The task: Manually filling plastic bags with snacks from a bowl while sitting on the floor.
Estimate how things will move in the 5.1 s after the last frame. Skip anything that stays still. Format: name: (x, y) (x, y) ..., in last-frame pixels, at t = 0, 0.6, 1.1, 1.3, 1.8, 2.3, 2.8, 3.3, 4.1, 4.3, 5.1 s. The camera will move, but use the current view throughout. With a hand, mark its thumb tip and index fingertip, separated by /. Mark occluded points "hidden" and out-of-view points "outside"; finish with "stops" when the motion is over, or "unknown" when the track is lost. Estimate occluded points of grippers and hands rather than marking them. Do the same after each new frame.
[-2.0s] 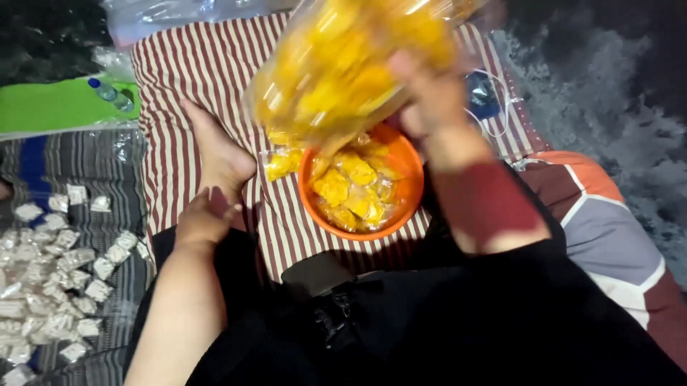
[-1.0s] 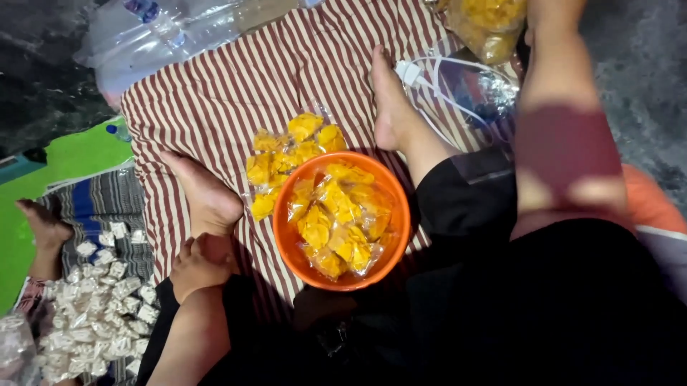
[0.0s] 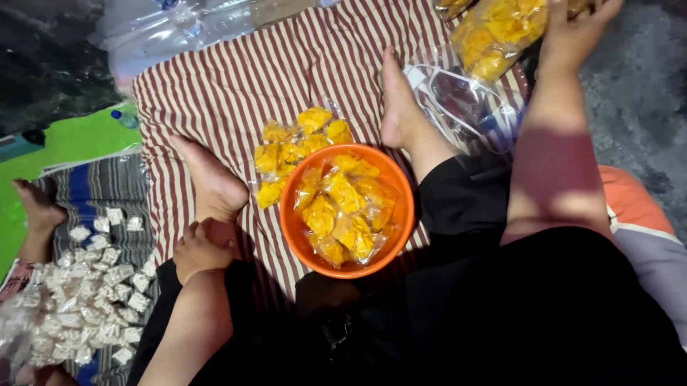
large clear bag full of yellow snack packets: (505, 32) (518, 39) stops
large clear zip bag: (472, 113) (472, 113) (472, 113) (467, 103) (389, 106) (214, 167) (229, 167) (287, 262) (260, 231) (252, 229) (259, 223)
left hand: (232, 242)/(205, 220) (232, 229)/(212, 213) (204, 232)/(197, 221) (213, 230)/(200, 218) (211, 232)/(221, 202) (179, 223)/(179, 196) (193, 218)/(185, 203) (255, 298)/(240, 249) (224, 265)/(182, 235) (215, 263)/(168, 237) (225, 271)/(174, 237)
right hand: outside (340, 169)/(330, 136) (474, 118)/(492, 93) (456, 159)/(470, 136) (389, 197)/(373, 164) (294, 248)/(298, 200) (321, 202)/(319, 173) (295, 258)/(281, 259) (312, 251)/(307, 229) (363, 188)/(367, 179) (384, 176)/(374, 143)

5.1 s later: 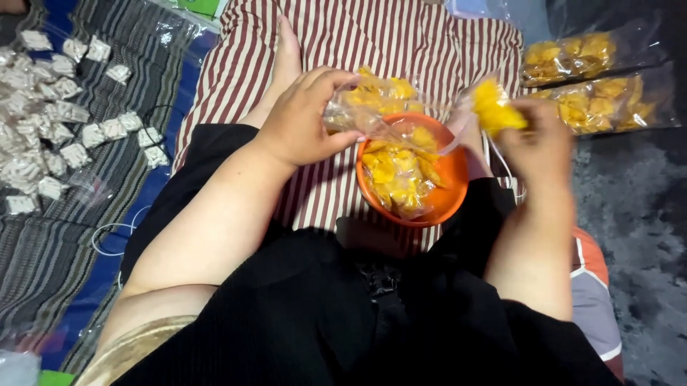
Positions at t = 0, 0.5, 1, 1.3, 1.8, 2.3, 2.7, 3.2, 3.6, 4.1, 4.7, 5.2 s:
large clear zip bag: (397, 118) (397, 135) (374, 136) (385, 122) (405, 131) (416, 120) (404, 130) (417, 139) (404, 147) (415, 123) (371, 83) (378, 83)
small yellow snack packet: (496, 107) (413, 137) (371, 139) (415, 123) (347, 132) (341, 139) (343, 171) (369, 149) (346, 154) (318, 120) (273, 71) (285, 91)
left hand: (361, 137)/(357, 79) (373, 154)/(376, 100) (370, 154)/(380, 92) (299, 86)/(312, 92) (315, 125)/(334, 86) (301, 116)/(303, 57) (317, 129)/(338, 92) (323, 143)/(342, 103) (341, 159)/(359, 117) (303, 101)/(309, 77) (240, 60)/(252, 43) (256, 75)/(258, 58)
right hand: (504, 137)/(514, 109) (450, 159)/(437, 130) (410, 140)/(399, 125) (468, 150)/(469, 155) (504, 239)/(473, 187) (525, 234)/(522, 204) (429, 208)/(407, 175) (411, 172)/(406, 157) (380, 177)/(372, 166) (544, 145)/(470, 112) (524, 122)/(519, 117) (455, 164)/(457, 161)

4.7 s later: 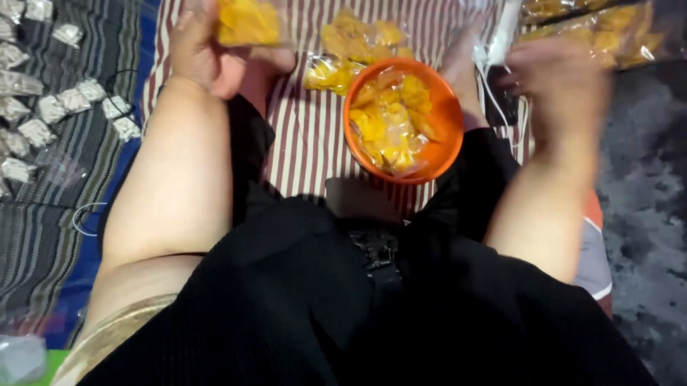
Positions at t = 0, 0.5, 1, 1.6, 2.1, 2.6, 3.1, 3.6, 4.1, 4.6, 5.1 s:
large clear zip bag: (360, 32) (367, 31) (371, 18) (393, 48) (428, 96) (434, 87) (410, 93) (405, 85) (375, 53) (380, 33) (411, 89)
small yellow snack packet: (249, 21) (265, 45) (271, 44) (292, 63) (345, 112) (356, 116) (347, 134) (312, 105) (279, 77) (284, 78) (312, 112)
small yellow snack packet: hidden (419, 119) (424, 110) (525, 73) (410, 92) (452, 61) (377, 97) (314, 60) (264, 22) (274, 26) (314, 66)
small yellow snack packet: hidden hidden hidden hidden hidden hidden hidden hidden (396, 157) (480, 99) (482, 117)
left hand: (210, 8)/outside (230, 26)/(231, 7) (236, 26)/(237, 6) (264, 39)/(265, 20) (334, 101)/(343, 57) (328, 111)/(346, 58) (348, 125)/(357, 91) (305, 79)/(319, 64) (254, 45)/(267, 25) (260, 45)/(274, 32) (300, 83)/(314, 70)
right hand: (525, 68)/(520, 63) (451, 122)/(452, 119) (443, 126)/(448, 121) (567, 104)/(557, 73) (439, 127)/(447, 91) (482, 103)/(497, 69) (414, 117)/(418, 88) (519, 140)/(495, 107) (408, 160)/(420, 156) (496, 121)/(511, 94) (512, 140)/(518, 96)

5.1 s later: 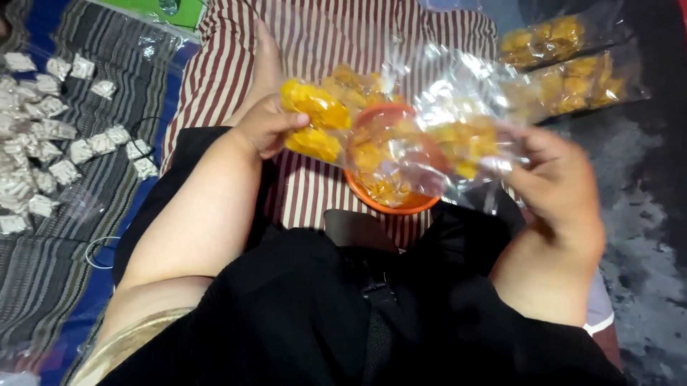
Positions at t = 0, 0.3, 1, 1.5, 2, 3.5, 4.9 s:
large clear zip bag: (403, 123) (417, 148) (404, 150) (403, 160) (397, 140) (375, 94) (395, 152)
small yellow snack packet: (315, 145) (338, 174) (336, 171) (344, 178) (323, 163) (290, 136) hidden
small yellow snack packet: (317, 105) (349, 136) (348, 143) hidden hidden hidden hidden
small yellow snack packet: (467, 147) (409, 128) (399, 134) (364, 150) (334, 129) (285, 96) hidden
small yellow snack packet: hidden hidden hidden hidden hidden (540, 130) (368, 114)
left hand: (304, 119)/(316, 109) (337, 161)/(355, 126) (334, 150)/(354, 116) (349, 157)/(373, 120) (323, 138)/(341, 103) (262, 96)/(282, 68) (351, 169)/(357, 114)
right hand: (495, 167)/(498, 128) (440, 166)/(452, 122) (440, 151)/(452, 120) (398, 158)/(401, 138) (450, 171)/(454, 111) (570, 151)/(581, 116) (412, 159)/(421, 119)

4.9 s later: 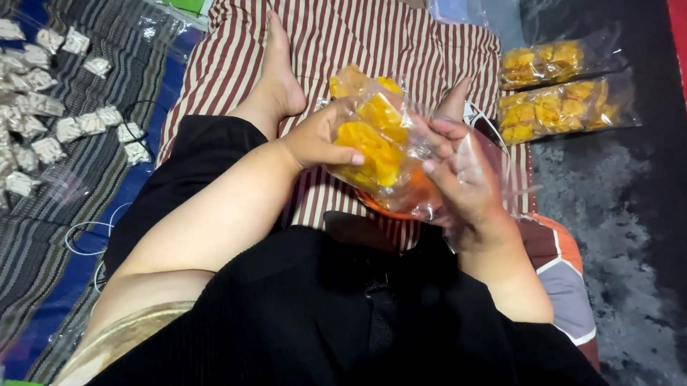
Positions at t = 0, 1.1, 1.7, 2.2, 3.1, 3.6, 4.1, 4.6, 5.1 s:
large clear zip bag: (408, 155) (409, 167) (407, 149) (349, 85) (383, 100) (385, 142) (401, 157) (395, 145) (405, 152)
small yellow snack packet: (384, 116) (351, 126) (344, 103) (262, 46) (296, 71) (335, 98) hidden hidden hidden
small yellow snack packet: hidden hidden hidden hidden (574, 118) (417, 150) (380, 139) (373, 129) (377, 135)
left hand: (361, 169)/(372, 115) (347, 153)/(359, 129) (330, 116)/(344, 107) (259, 71)/(286, 53) (288, 90)/(313, 73) (324, 114)/(334, 110) (348, 143)/(360, 121) (346, 141)/(356, 111) (354, 144)/(364, 118)
right hand: (426, 164)/(437, 125) (402, 184)/(392, 143) (445, 160)/(442, 121) (446, 156)/(453, 154) (597, 155)/(608, 137) (464, 168)/(460, 148) (420, 164)/(422, 133) (412, 143)/(416, 121) (405, 132)/(399, 113)

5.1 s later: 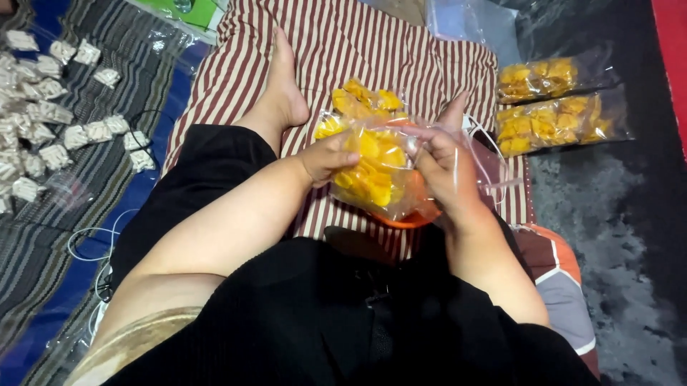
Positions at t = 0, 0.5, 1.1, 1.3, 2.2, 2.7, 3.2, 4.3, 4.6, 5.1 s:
large clear zip bag: (408, 166) (409, 161) (413, 169) (415, 167) (386, 109) (370, 151) (370, 145) (384, 122) (397, 138) (409, 160)
small yellow snack packet: (381, 150) (373, 135) (376, 151) (370, 144) hidden hidden hidden hidden hidden hidden
small yellow snack packet: hidden hidden hidden hidden hidden (397, 173) (419, 157) (555, 129) (484, 147) (431, 189)
left hand: (358, 158)/(368, 134) (368, 159)/(369, 119) (381, 165)/(390, 124) (373, 162)/(368, 128) (291, 81)/(303, 72) (281, 105)/(304, 61) (281, 100)/(310, 58) (296, 100)/(307, 73) (314, 108)/(328, 83) (341, 126)/(345, 77)
right hand: (408, 147)/(402, 130) (406, 156)/(405, 112) (413, 147)/(407, 124) (406, 160)/(404, 137) (532, 151)/(535, 149) (440, 139)/(378, 137) (459, 161)/(454, 155) (575, 164)/(599, 151) (512, 168)/(518, 148) (481, 199)/(480, 165)

